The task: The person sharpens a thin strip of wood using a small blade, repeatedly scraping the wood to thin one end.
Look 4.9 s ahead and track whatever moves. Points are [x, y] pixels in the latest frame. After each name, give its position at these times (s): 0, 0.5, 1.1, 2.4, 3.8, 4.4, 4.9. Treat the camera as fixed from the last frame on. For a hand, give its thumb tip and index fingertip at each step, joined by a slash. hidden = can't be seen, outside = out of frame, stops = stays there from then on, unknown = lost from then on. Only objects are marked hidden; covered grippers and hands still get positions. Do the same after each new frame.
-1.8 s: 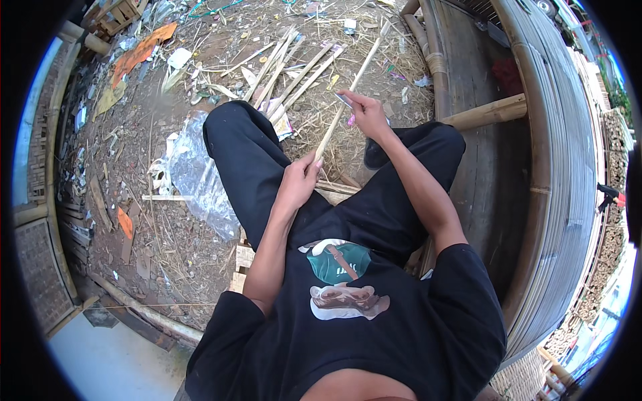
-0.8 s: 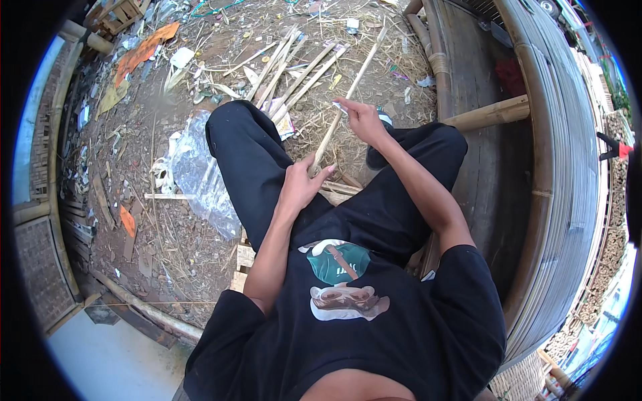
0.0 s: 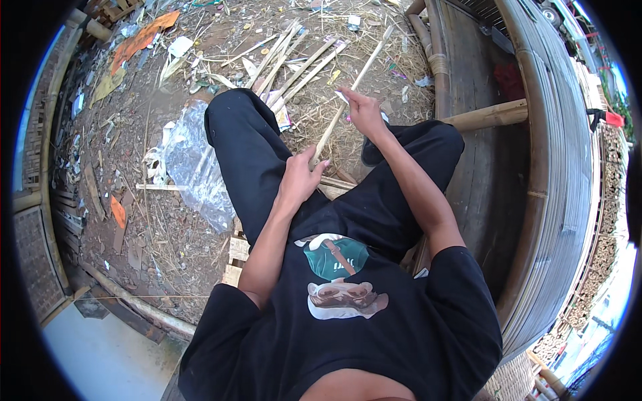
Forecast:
long thin bamboo strip: [342, 107] [342, 116] [338, 105] [349, 108] [357, 106] [354, 108] [354, 111]
small knife: [343, 98] [344, 108] [351, 106] [370, 74] [376, 72] [356, 96] [361, 97]
left hand: [326, 159]/[318, 145] [327, 161]/[318, 155] [325, 154]/[318, 147] [335, 158]/[322, 159] [342, 154]/[331, 161] stops
right hand: [352, 94]/[341, 84] [351, 107]/[342, 97] [352, 108]/[346, 96] [375, 76]/[370, 61] [381, 74]/[375, 60] [363, 97]/[353, 82] [367, 100]/[358, 84]

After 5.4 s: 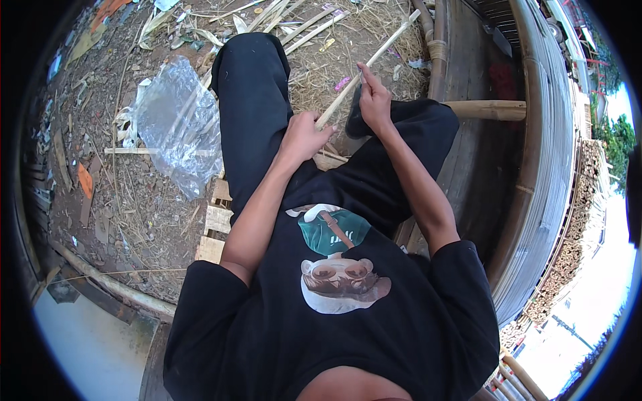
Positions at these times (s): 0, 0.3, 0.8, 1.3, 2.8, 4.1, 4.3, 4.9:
long thin bamboo strip: [355, 81] [353, 78] [352, 79] [354, 79] [320, 81] [326, 90] [326, 90] [324, 86]
small knife: [362, 76] [359, 75] [359, 73] [355, 77] [348, 76] [352, 54] [350, 61] [348, 59]
left hand: [335, 125]/[322, 128] [331, 123]/[319, 126] [329, 124]/[317, 127] [330, 124]/[318, 132] [313, 111]/[312, 122] [323, 126]/[316, 128] [322, 124]/[316, 127] [321, 118]/[315, 122]
right hand: [364, 77]/[361, 60] [360, 77]/[357, 61] [354, 68]/[357, 61] [357, 74]/[354, 64] [344, 74]/[343, 65] [356, 55]/[351, 41] [352, 63]/[346, 48] [351, 60]/[346, 43]

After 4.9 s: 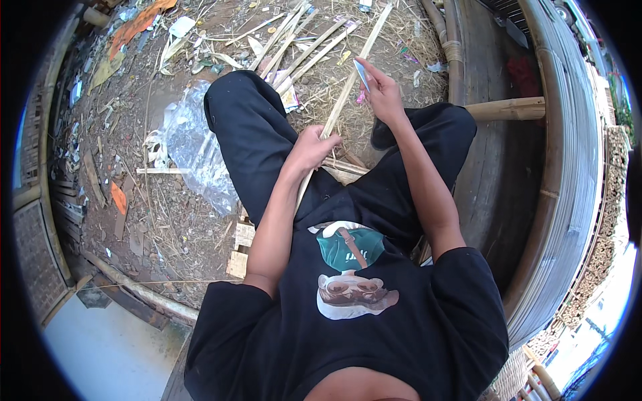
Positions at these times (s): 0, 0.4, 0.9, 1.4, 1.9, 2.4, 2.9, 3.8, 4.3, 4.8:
small knife: [361, 73] [368, 56] [362, 68] [365, 70] [364, 70] [333, 112] [383, 81] [367, 77] [366, 62] [373, 55]
right hand: [364, 74]/[357, 57] [374, 56]/[367, 41] [370, 73]/[360, 60] [367, 70]/[364, 59] [365, 68]/[366, 66] [338, 103]/[337, 101] [376, 76]/[379, 69] [372, 76]/[365, 62] [374, 63]/[367, 52] [379, 56]/[372, 42]

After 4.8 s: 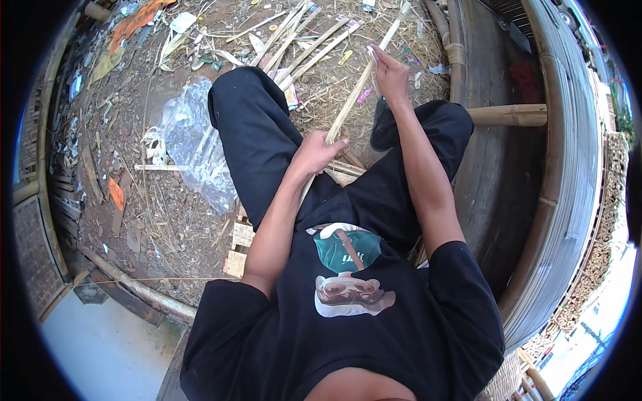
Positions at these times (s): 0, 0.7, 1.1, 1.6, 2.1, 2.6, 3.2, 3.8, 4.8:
long thin bamboo strip: [351, 101] [349, 105] [350, 105] [346, 103] [353, 101] [356, 102] [334, 96] [334, 101] [341, 104]
small knife: [373, 55] [372, 64] [373, 70] [369, 69] [372, 62] [376, 67] [371, 100] [366, 84] [362, 65]
left hand: [346, 139]/[334, 151] [346, 142]/[336, 153] [344, 141]/[334, 153] [342, 138]/[331, 152] [343, 141]/[333, 154] [344, 141]/[334, 154] [331, 132]/[324, 146] [333, 133]/[326, 146] [342, 136]/[331, 151]
right hand: [380, 56]/[373, 42] [376, 64]/[371, 55] [376, 70]/[370, 60] [372, 71]/[368, 59] [368, 64]/[373, 65] [377, 65]/[378, 66] [358, 95]/[361, 94] [361, 82]/[361, 74] [369, 65]/[363, 54]

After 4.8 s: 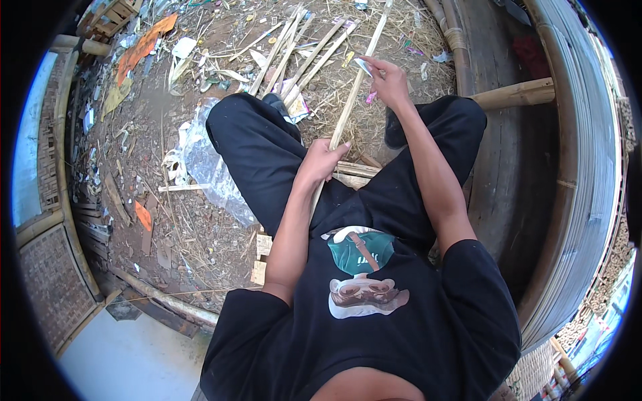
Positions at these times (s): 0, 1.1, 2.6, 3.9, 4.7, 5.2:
small knife: [363, 66] [368, 75] [363, 80] [370, 75] [386, 39] [386, 46]
right hand: [369, 65]/[362, 55] [370, 77]/[361, 65] [359, 74]/[363, 75] [370, 75]/[367, 63] [394, 38]/[387, 26] [387, 45]/[379, 35]

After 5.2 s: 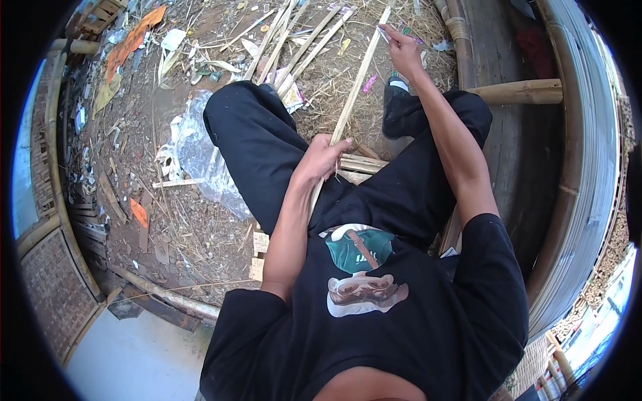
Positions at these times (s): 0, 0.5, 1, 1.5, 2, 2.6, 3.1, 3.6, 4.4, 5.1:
long thin bamboo strip: [348, 106] [346, 103] [350, 102] [347, 101] [335, 107] [344, 94] [343, 97] [338, 104] [349, 97] [343, 95]
small knife: [384, 35] [376, 35] [374, 33] [371, 47] [349, 70] [365, 37] [362, 48] [351, 62] [369, 45] [356, 63]
right hand: [385, 34]/[376, 23] [381, 35]/[372, 23] [383, 30]/[372, 19] [378, 49]/[365, 37] [359, 72]/[343, 59] [375, 38]/[362, 24] [372, 50]/[357, 37] [363, 61]/[346, 47] [377, 44]/[362, 31] [364, 67]/[350, 52]

